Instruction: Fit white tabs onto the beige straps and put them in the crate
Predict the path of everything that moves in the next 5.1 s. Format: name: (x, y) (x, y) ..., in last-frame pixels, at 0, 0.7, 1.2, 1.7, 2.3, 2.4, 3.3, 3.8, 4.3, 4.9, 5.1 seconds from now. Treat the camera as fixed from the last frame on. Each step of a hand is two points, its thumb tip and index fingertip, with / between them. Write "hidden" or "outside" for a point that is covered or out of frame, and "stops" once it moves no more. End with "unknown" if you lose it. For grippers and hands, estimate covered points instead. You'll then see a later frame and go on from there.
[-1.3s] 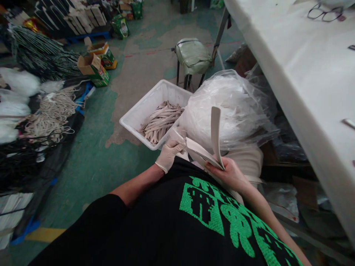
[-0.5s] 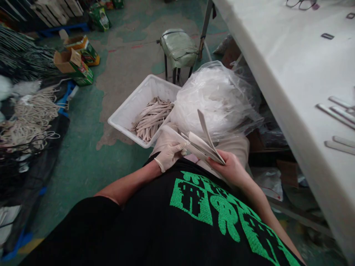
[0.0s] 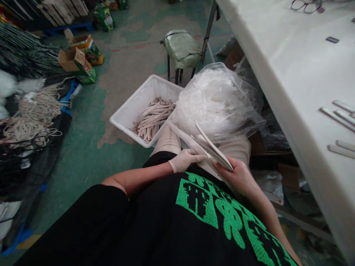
bundle of beige straps: (216, 153) (220, 155) (208, 153) (227, 150) (283, 152) (276, 150) (258, 136) (281, 128) (263, 142) (249, 143) (251, 142)
beige strap: (191, 143) (183, 138) (187, 148) (200, 151) (196, 157) (189, 156) (225, 148) (195, 136) hidden hidden hidden
left hand: (209, 157)/(205, 159) (181, 134)/(181, 132) (198, 152)/(195, 153) (202, 150)/(199, 153) (164, 120)/(168, 118) (167, 116)/(168, 112) (221, 156)/(219, 152) (161, 134)/(166, 136) unknown
right hand: (213, 163)/(215, 168) (214, 165)/(213, 167) (211, 163)/(213, 168) (210, 158)/(208, 151) (244, 170)/(241, 174) (243, 166)/(240, 173) (235, 140)/(234, 142) (248, 133)/(250, 135) (242, 145)/(238, 147) (232, 147)/(228, 148) (234, 147)/(230, 148)

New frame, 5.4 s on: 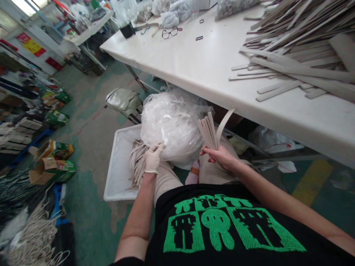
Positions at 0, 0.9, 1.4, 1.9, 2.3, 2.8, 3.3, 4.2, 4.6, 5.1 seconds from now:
bundle of beige straps: (211, 135) (186, 147) (228, 151) (242, 163) (234, 166) (215, 161) (177, 172) (181, 169) (181, 166) (177, 164)
beige strap: hidden hidden (206, 165) (210, 170) (211, 166) (192, 167) (151, 190) (163, 181) (163, 179) (160, 176)
thin white sleeve: (164, 139) (186, 167) (187, 161) (191, 159) (194, 157) (185, 165) (140, 191) (157, 180) (161, 177) (166, 176)
left hand: (163, 145)/(164, 147) (196, 176)/(195, 175) (186, 156)/(186, 159) (187, 148)/(189, 153) (193, 152)/(195, 155) (187, 163)/(189, 161) (138, 190)/(143, 182) (159, 179)/(161, 175) (161, 176)/(163, 173) (169, 175)/(172, 171)
right hand: (202, 149)/(202, 153) (182, 161)/(183, 160) (215, 168)/(219, 173) (227, 178)/(233, 183) (223, 173)/(231, 179) (206, 176)/(211, 180) (176, 192)/(183, 192) (178, 182)/(185, 184) (179, 180)/(185, 182) (178, 179)/(185, 180)

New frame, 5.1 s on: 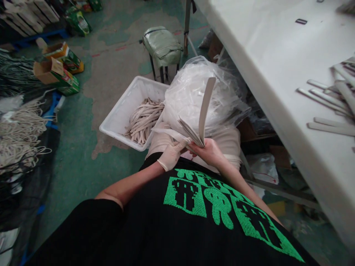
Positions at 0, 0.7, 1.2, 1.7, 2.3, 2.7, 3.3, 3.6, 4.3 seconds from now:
bundle of beige straps: (195, 135) (229, 129) (230, 138) (256, 125) (265, 116) (298, 116) (254, 124) (242, 129) (236, 132)
beige strap: (175, 135) (185, 141) (185, 152) (192, 166) (207, 156) (219, 144) (142, 138) (85, 72) hidden
thin white sleeve: (180, 138) (183, 139) (182, 150) (189, 166) (198, 165) (170, 150) (128, 125) (73, 57) hidden
left hand: (186, 138)/(187, 137) (187, 139)/(193, 139) (171, 132)/(178, 134) (188, 131)/(188, 130) (207, 150)/(209, 146) (213, 152)/(209, 154) (125, 124)/(127, 114) (92, 77)/(84, 54) (200, 98)/(203, 90)
right hand: (190, 146)/(192, 151) (208, 141)/(205, 139) (209, 156)/(209, 156) (230, 136)/(217, 131) (235, 129)/(225, 127) (242, 129)/(237, 128) (231, 127)/(228, 129) (227, 133)/(224, 136) (226, 134)/(221, 137)

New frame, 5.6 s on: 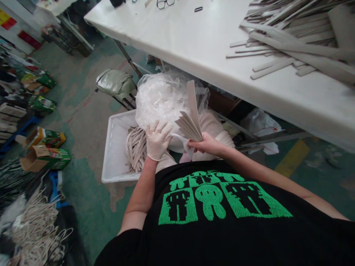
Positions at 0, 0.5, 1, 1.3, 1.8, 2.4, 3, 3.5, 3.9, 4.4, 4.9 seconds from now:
bundle of beige straps: (192, 128) (195, 123) (201, 121) (207, 131) (198, 131) (209, 132) (157, 160) (163, 154) (167, 150) (168, 149) (172, 146)
beige strap: hidden hidden hidden hidden (188, 138) (190, 142) (142, 169) (146, 165) (149, 161) (153, 159) (161, 156)
thin white sleeve: (177, 137) (187, 142) (181, 142) (180, 136) (180, 135) (174, 135) (146, 151) (142, 167) (143, 163) (154, 161) (160, 156)
left hand: (171, 136)/(171, 127) (192, 152)/(191, 150) (180, 136)/(183, 139) (173, 132)/(180, 131) (180, 128)/(186, 130) (178, 134)/(181, 135) (153, 170)/(155, 167) (146, 166)/(153, 161) (148, 161)/(155, 157) (158, 158)/(165, 155) (162, 155)/(167, 152)
right hand: (187, 144)/(189, 147) (188, 139)/(190, 141) (196, 132)/(191, 139) (199, 146)/(203, 156) (192, 145)/(197, 154) (199, 148)/(204, 153) (162, 172)/(171, 172) (161, 167)/(170, 168) (165, 161)/(174, 164) (169, 158)/(179, 162) (173, 157)/(181, 161)

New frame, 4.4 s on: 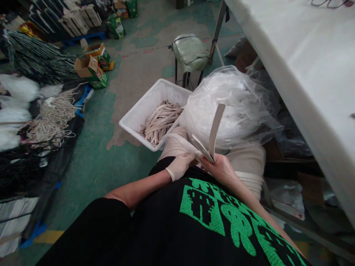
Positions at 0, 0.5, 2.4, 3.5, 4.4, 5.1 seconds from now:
bundle of beige straps: (204, 149) (210, 150) (267, 163) (293, 136) (346, 145) (262, 155)
beige strap: (186, 146) (194, 149) (202, 173) (224, 171) (230, 167) (139, 44)
thin white sleeve: (187, 149) (194, 149) (200, 171) (209, 180) (214, 180) (140, 60)
left hand: (196, 150)/(198, 152) (198, 150)/(201, 151) (184, 129)/(185, 124) (215, 168)/(217, 166) (214, 169)/(205, 170) (149, 89)/(147, 78)
right hand: (201, 158)/(203, 167) (204, 159)/(206, 168) (241, 174)/(235, 176) (272, 138)/(252, 136) (294, 141)/(285, 147) (250, 153)/(242, 155)

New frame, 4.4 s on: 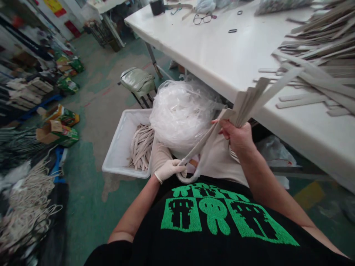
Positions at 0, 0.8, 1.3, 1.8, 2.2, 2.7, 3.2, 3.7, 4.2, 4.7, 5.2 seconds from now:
bundle of beige straps: (243, 109) (220, 135) (218, 134) (214, 134) (215, 131) (195, 137) (192, 140) (194, 141) (225, 143) (229, 153) (224, 155)
beige strap: (197, 161) (74, 105) hidden hidden hidden hidden hidden hidden hidden hidden hidden
beige strap: hidden hidden hidden hidden hidden hidden hidden hidden (203, 149) (208, 161) (208, 159)
thin white sleeve: (190, 180) (83, 115) hidden hidden hidden hidden hidden hidden hidden hidden hidden
thin white sleeve: hidden hidden hidden hidden (178, 116) (180, 134) (185, 147) (187, 149) (187, 141) (190, 141) (190, 141)
left hand: (189, 169)/(186, 173) (102, 132)/(98, 123) (170, 120)/(169, 113) (183, 111)/(183, 112) (177, 119)/(181, 117) (177, 141)/(183, 139) (185, 151)/(186, 157) (192, 159)/(191, 159) (195, 150)/(192, 151) (197, 147)/(196, 148) (199, 149)/(198, 150)
right hand: (218, 120)/(219, 126) (211, 138)/(210, 142) (211, 138)/(209, 142) (210, 139)/(211, 144) (210, 137)/(210, 142) (189, 146)/(190, 153) (187, 150)/(190, 154) (190, 148)/(191, 153) (210, 155)/(210, 156) (216, 164)/(219, 169) (215, 161)/(219, 167)

